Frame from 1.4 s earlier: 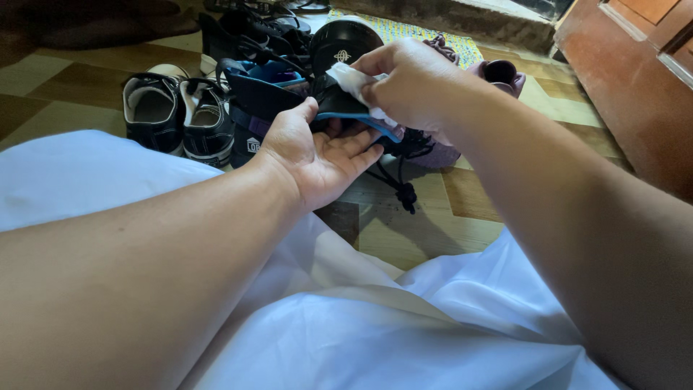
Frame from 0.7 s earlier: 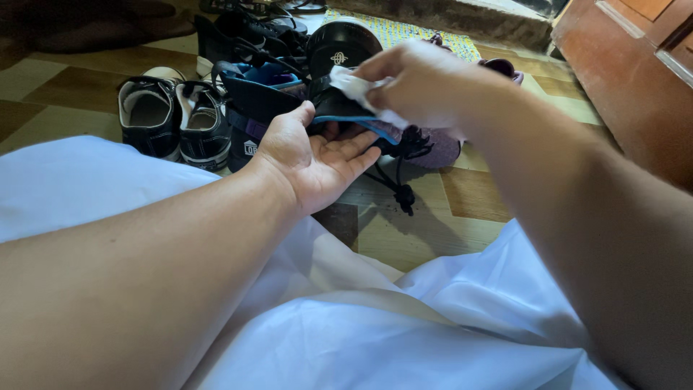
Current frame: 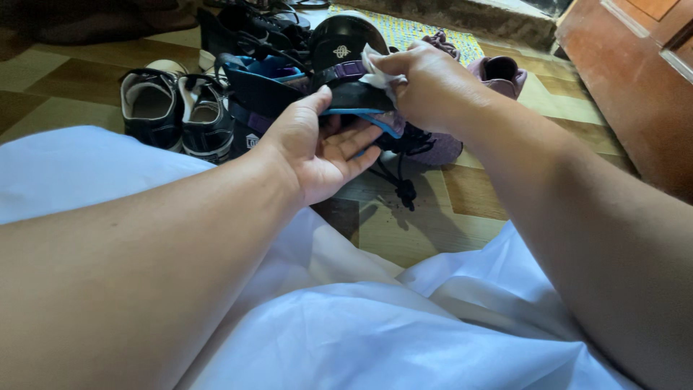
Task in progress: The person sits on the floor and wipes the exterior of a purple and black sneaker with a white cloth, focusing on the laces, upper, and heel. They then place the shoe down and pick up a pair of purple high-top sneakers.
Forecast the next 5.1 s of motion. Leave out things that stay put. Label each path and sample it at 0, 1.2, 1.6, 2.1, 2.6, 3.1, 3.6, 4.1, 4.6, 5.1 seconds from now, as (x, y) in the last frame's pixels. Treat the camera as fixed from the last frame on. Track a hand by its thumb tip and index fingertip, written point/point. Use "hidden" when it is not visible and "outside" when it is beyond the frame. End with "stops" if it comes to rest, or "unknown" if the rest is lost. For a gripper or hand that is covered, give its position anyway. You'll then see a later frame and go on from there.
white cloth: (378, 73) (393, 79) (374, 77) (379, 80) (393, 79) (415, 110) (413, 110) (411, 109) (405, 98) (397, 91)
right hand: (387, 89)/(365, 68) (403, 94)/(379, 71) (399, 93)/(368, 71) (398, 94)/(368, 70) (406, 97)/(383, 72) (419, 114)/(401, 90) (420, 115)/(405, 96) (420, 114)/(404, 100) (393, 91)/(390, 81) (398, 95)/(390, 79)

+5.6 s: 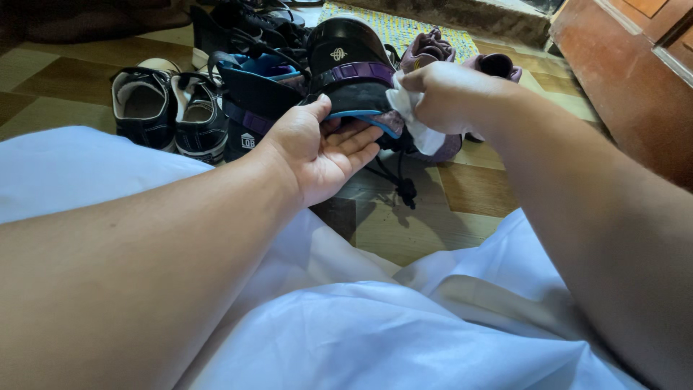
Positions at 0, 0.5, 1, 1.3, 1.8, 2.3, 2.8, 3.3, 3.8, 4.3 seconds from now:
purple and black high-top sneaker: (363, 91) (364, 88) (365, 88) (366, 88) (364, 89) (354, 75) (363, 92) (364, 92) (362, 87) (364, 84)
white cloth: (413, 115) (417, 119) (412, 104) (415, 108) (395, 93) (351, 94) (416, 108) (428, 112) (404, 119) (403, 121)
right hand: (422, 113)/(398, 89) (428, 120)/(397, 96) (429, 103)/(394, 70) (429, 107)/(390, 76) (407, 104)/(376, 73) (388, 112)/(335, 88) (421, 105)/(367, 87) (438, 107)/(386, 89) (417, 117)/(356, 105) (421, 121)/(361, 106)

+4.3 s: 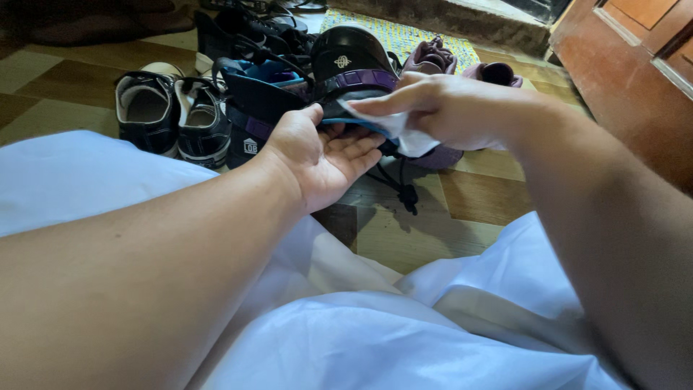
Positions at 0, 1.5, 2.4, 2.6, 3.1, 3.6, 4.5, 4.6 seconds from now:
purple and black high-top sneaker: (365, 92) (378, 109) (375, 107) (375, 107) (377, 106) (377, 107) (360, 102) (360, 101)
white cloth: (404, 129) (458, 154) (438, 136) (448, 135) (446, 140) (455, 158) (363, 55) (368, 56)
left hand: (319, 104)/(355, 115) (337, 115)/(368, 126) (336, 115)/(369, 125) (336, 115)/(368, 126) (338, 116)/(368, 125) (337, 117)/(367, 126) (338, 115)/(362, 129) (339, 116)/(362, 129)
right hand: (421, 129)/(362, 113) (466, 163)/(453, 121) (442, 142)/(431, 106) (456, 151)/(446, 117) (450, 141)/(444, 106) (457, 155)/(454, 127) (382, 87)/(364, 70) (384, 87)/(370, 72)

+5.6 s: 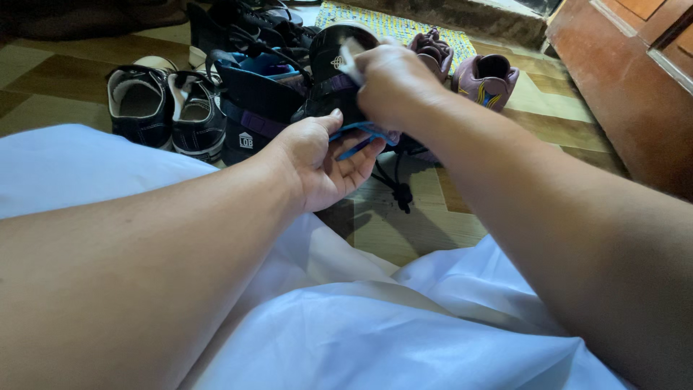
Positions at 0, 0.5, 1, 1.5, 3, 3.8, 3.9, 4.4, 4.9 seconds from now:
purple and black high-top sneaker: (349, 95) (370, 101) (379, 103) (381, 106) (391, 101) (380, 148) (381, 149) (373, 157) (375, 156)
white cloth: (351, 63) (417, 99) (449, 126) (459, 146) (411, 11) (465, 128) (466, 127) (454, 126) (442, 133)
left hand: (334, 111)/(359, 126) (334, 114)/(360, 125) (334, 114)/(360, 126) (337, 118)/(365, 129) (338, 93)/(366, 117) (321, 113)/(339, 138) (318, 115)/(341, 134) (311, 135)/(336, 135) (313, 120)/(338, 134)
right hand: (375, 97)/(360, 76) (422, 117)/(399, 97) (454, 143)/(446, 109) (456, 150)/(451, 126) (438, 31)/outside (470, 120)/(431, 106) (477, 119)/(435, 105) (465, 124)/(423, 110) (446, 126)/(409, 120)

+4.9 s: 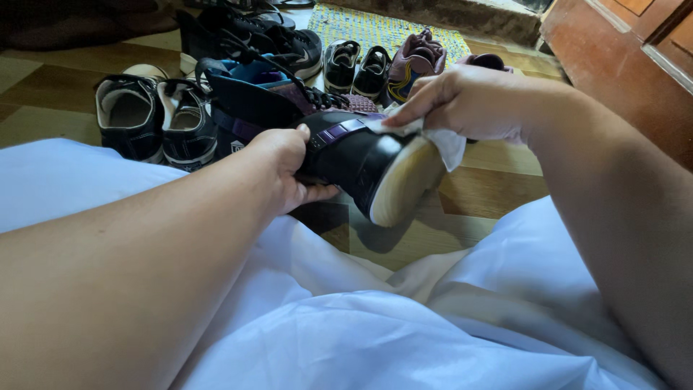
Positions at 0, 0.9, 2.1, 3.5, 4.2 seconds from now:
purple and black high-top sneaker: (368, 160) (377, 159) (382, 166) stops
white cloth: (435, 136) (374, 113) (457, 127) (470, 144) (475, 149)
left hand: (305, 126)/(331, 140) (321, 109)/(303, 113) (341, 102)/(314, 98) (322, 107)/(299, 102) (329, 112)/(304, 104)
right hand: (438, 129)/(401, 124) (386, 111)/(363, 93) (449, 114)/(443, 104) (465, 142)/(460, 138) (469, 152)/(470, 148)

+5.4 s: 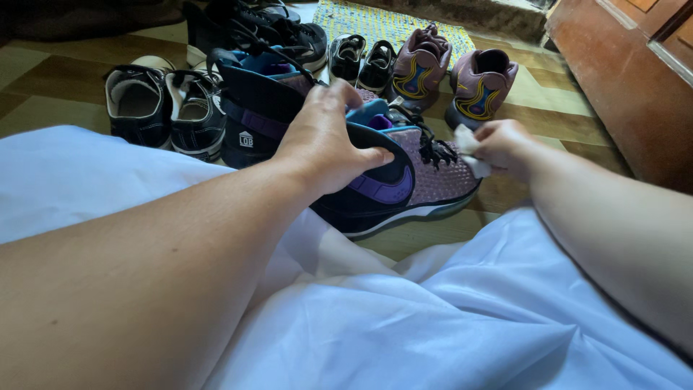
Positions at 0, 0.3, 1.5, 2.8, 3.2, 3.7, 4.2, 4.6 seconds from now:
white cloth: (471, 151) (461, 151) (473, 107) (433, 103) (444, 114) (438, 112) (475, 113) (418, 132)
left hand: (388, 159)/(355, 107) (376, 156)/(348, 106) (426, 117)/(423, 95) (409, 68)/(397, 69) (416, 67)/(393, 76) (413, 89)/(411, 86) (396, 64)/(388, 67) (365, 51)/(359, 61)
right hand: (466, 153)/(467, 145) (459, 147)/(453, 142) (478, 102)/(465, 102) (433, 74)/(422, 70) (432, 92)/(426, 85) (419, 87)/(412, 79) (473, 88)/(465, 91) (402, 117)/(399, 111)

